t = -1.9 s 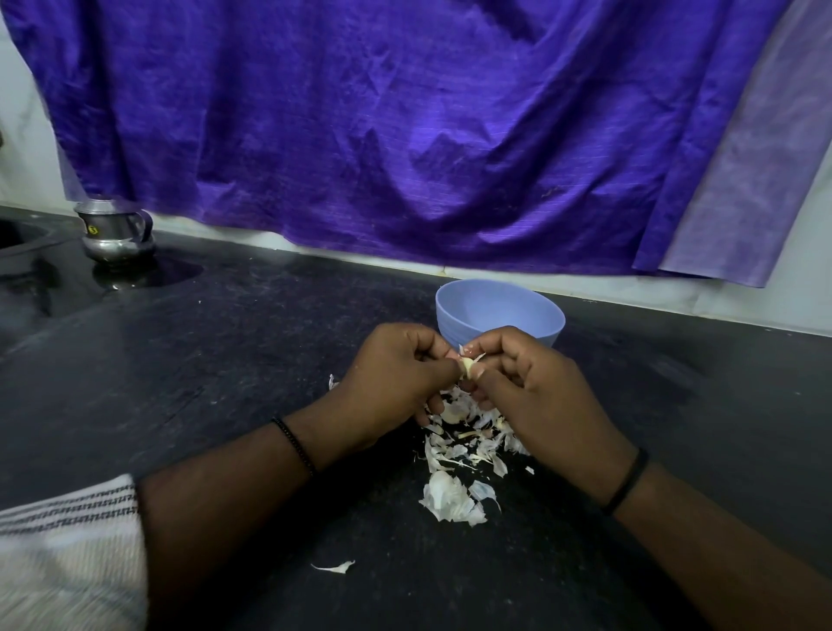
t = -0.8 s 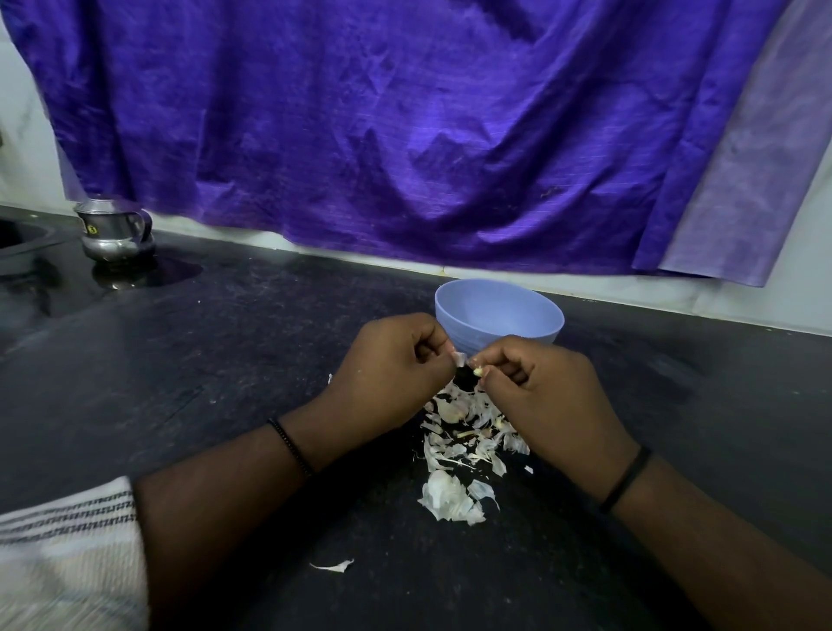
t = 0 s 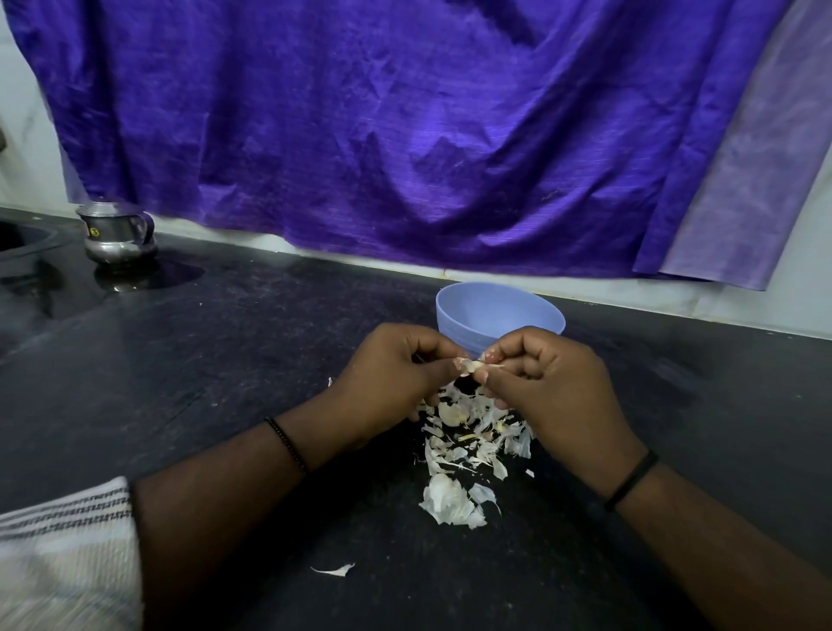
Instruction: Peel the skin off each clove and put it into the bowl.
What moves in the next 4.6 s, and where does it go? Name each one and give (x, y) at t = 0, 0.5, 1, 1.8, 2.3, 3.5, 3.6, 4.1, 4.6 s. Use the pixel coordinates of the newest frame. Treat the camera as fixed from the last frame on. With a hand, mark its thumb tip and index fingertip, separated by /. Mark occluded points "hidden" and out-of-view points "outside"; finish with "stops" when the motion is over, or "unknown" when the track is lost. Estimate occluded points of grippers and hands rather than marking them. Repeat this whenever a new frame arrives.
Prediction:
small garlic clove: (474, 367) (521, 323) hidden hidden hidden hidden hidden hidden hidden
left hand: (460, 362)/(469, 363) (459, 362)/(437, 390) (437, 366)/(454, 368) (445, 336)/(425, 362) (448, 353)/(438, 364) (434, 325)/(439, 326) (435, 334)/(433, 340) (456, 321)/(420, 365) (447, 358)/(435, 346)
right hand: (477, 372)/(486, 364) (523, 323)/(530, 321) (557, 305)/(547, 294) (468, 386)/(478, 387) (488, 371)/(511, 387) (474, 372)/(455, 371) (458, 394)/(463, 396) (425, 407)/(465, 409) (469, 389)/(461, 390)

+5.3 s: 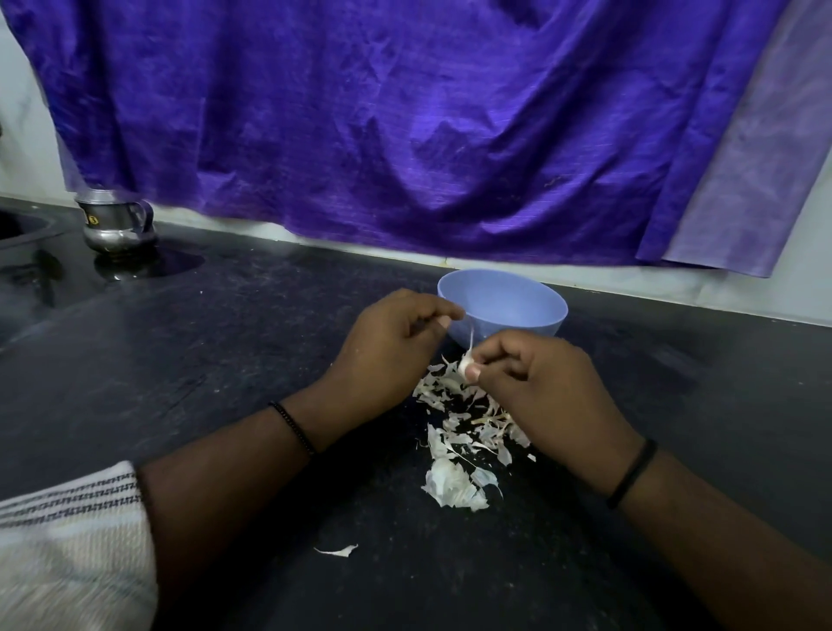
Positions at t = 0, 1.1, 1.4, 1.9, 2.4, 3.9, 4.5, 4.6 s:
garlic clove with long papery tip: (467, 366) (467, 353) (468, 345) (481, 353) (486, 358) (474, 339) (492, 328) (491, 331)
left hand: (441, 319)/(460, 311) (465, 347)/(463, 354) (458, 331)/(462, 341) (454, 370)/(444, 377) (472, 384)/(481, 362) (457, 342)/(464, 369) (475, 378)/(458, 382) (475, 385)/(456, 384)
right hand: (465, 368)/(467, 372) (463, 361)/(462, 354) (479, 341)/(471, 336) (486, 353)/(474, 340) (490, 357)/(486, 356) (475, 332)/(472, 363) (489, 339)/(485, 319) (488, 340)/(483, 319)

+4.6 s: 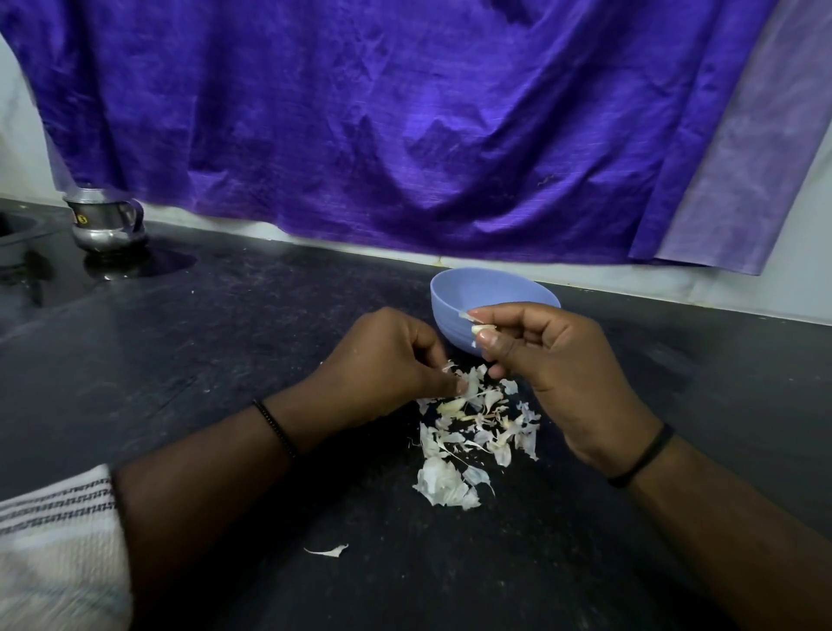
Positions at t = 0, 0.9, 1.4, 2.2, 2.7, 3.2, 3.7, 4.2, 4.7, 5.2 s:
garlic clove with long papery tip: (482, 329) (473, 331) (472, 334) (466, 331) (465, 335) (473, 333) (494, 306) (502, 292) (487, 309) (471, 322)
left hand: (467, 383)/(448, 382) (467, 338)/(467, 322) (468, 335)/(468, 337) (456, 329)/(456, 342) (459, 333)/(454, 346) (463, 330)/(462, 346) (457, 320)/(453, 336) (453, 323)/(448, 340) (468, 318)/(468, 291) (463, 331)/(465, 322)
right hand: (480, 338)/(474, 317) (484, 329)/(474, 330) (478, 339)/(470, 331) (479, 336)/(466, 330) (475, 347)/(468, 319) (478, 340)/(477, 334) (493, 313)/(491, 301) (513, 300)/(503, 286) (491, 314)/(481, 300) (480, 329)/(476, 322)

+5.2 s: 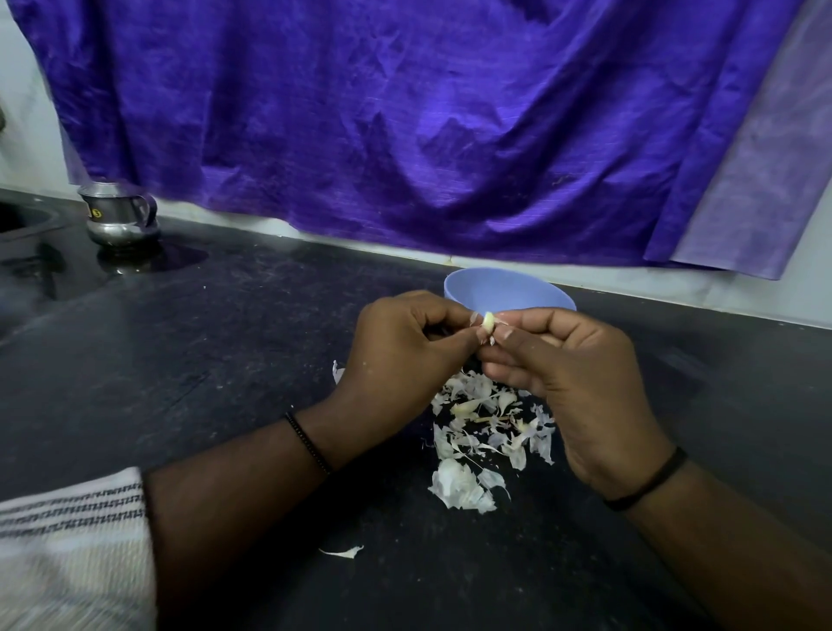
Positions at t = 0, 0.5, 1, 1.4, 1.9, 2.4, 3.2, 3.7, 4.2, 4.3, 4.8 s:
garlic clove with long papery tip: (489, 323) (493, 340) (495, 335) (496, 329) (495, 328) (491, 335) (484, 330) stops
left hand: (480, 332)/(482, 323) (488, 349)/(492, 341) (491, 342)/(497, 337) (492, 337)/(500, 334) (493, 334)/(495, 342) (482, 333)/(489, 344) (474, 329)/(485, 342) (475, 329)/(489, 334) (478, 329)/(485, 330) (476, 328)/(486, 328) (478, 323)/(477, 338)
right hand: (498, 330)/(494, 323) (494, 345)/(495, 341) (495, 336)/(499, 335) (498, 334)/(501, 328) (501, 332)/(501, 328) (500, 331)/(499, 329) (509, 333)/(498, 330) (491, 333)/(490, 338) (492, 334)/(491, 336) (492, 334)/(492, 335) (500, 329)/(495, 329)

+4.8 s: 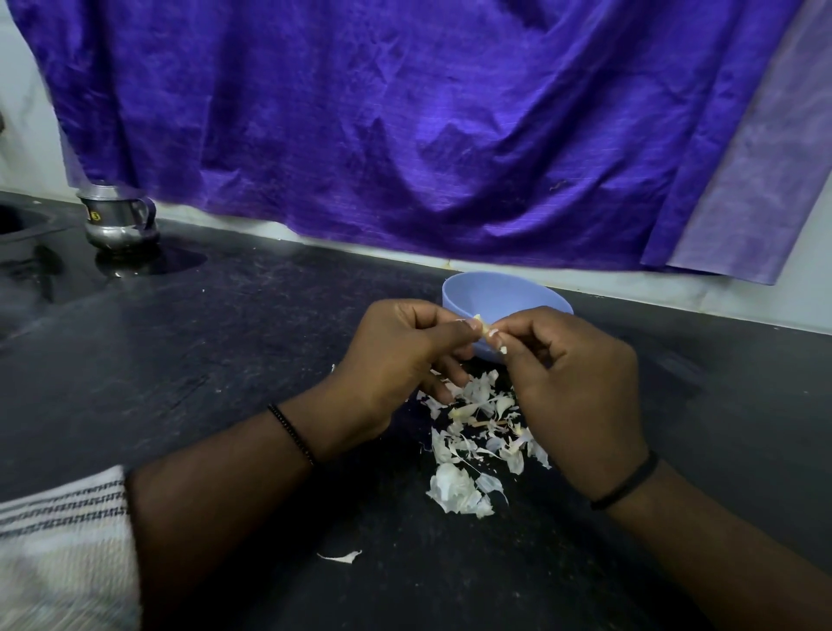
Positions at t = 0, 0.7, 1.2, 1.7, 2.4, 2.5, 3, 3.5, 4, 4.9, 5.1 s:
left hand: (476, 328)/(475, 342) (475, 323)/(477, 324) (475, 327)/(477, 319) (479, 333)/(479, 322) (489, 335)/(489, 331) (487, 330)/(488, 332) (494, 333)/(491, 350) (485, 341)/(487, 349) (480, 343)/(474, 345) (474, 346)/(486, 334) (477, 353)/(494, 331)
right hand: (497, 334)/(493, 334) (492, 332)/(488, 321) (492, 331)/(489, 321) (498, 326)/(489, 328) (500, 325)/(497, 334) (506, 323)/(506, 332) (507, 321)/(509, 324) (510, 321)/(506, 329) (495, 341)/(493, 333) stops

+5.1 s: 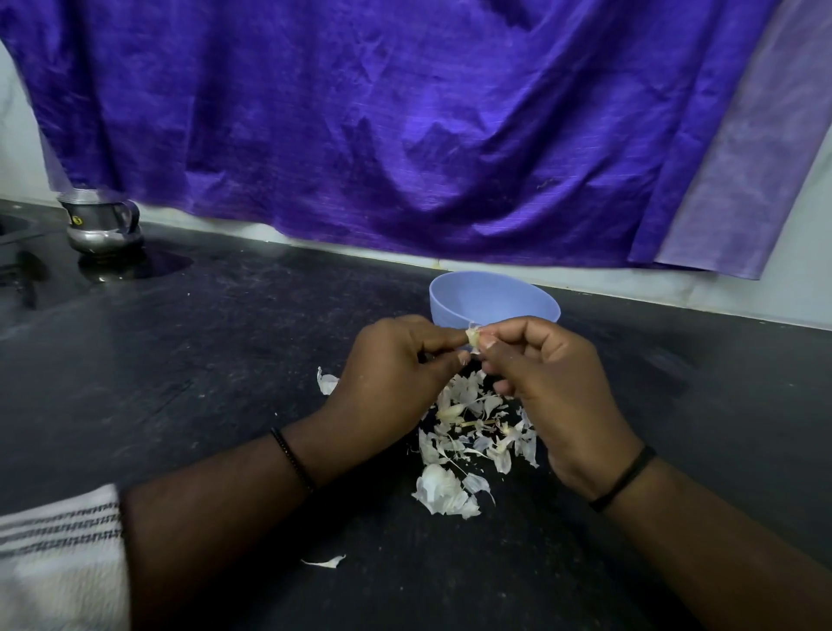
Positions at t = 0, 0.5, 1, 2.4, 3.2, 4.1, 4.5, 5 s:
garlic clove with long papery tip: (473, 337) (468, 344) (469, 348) hidden (476, 361) (468, 360) (491, 458) (491, 458)
left hand: (463, 353)/(480, 330) (460, 343)/(466, 338) (466, 355)/(448, 369) (476, 317)/(474, 353) (443, 352)/(439, 361) (442, 331)/(439, 347) (441, 340)/(438, 353) (448, 344)/(418, 366)
right hand: (480, 339)/(478, 337) (471, 343)/(470, 337) (478, 337)/(468, 350) (476, 309)/(473, 357) (465, 366)/(461, 371) (471, 366)/(461, 350) (480, 354)/(481, 359) (475, 424)/(478, 407)

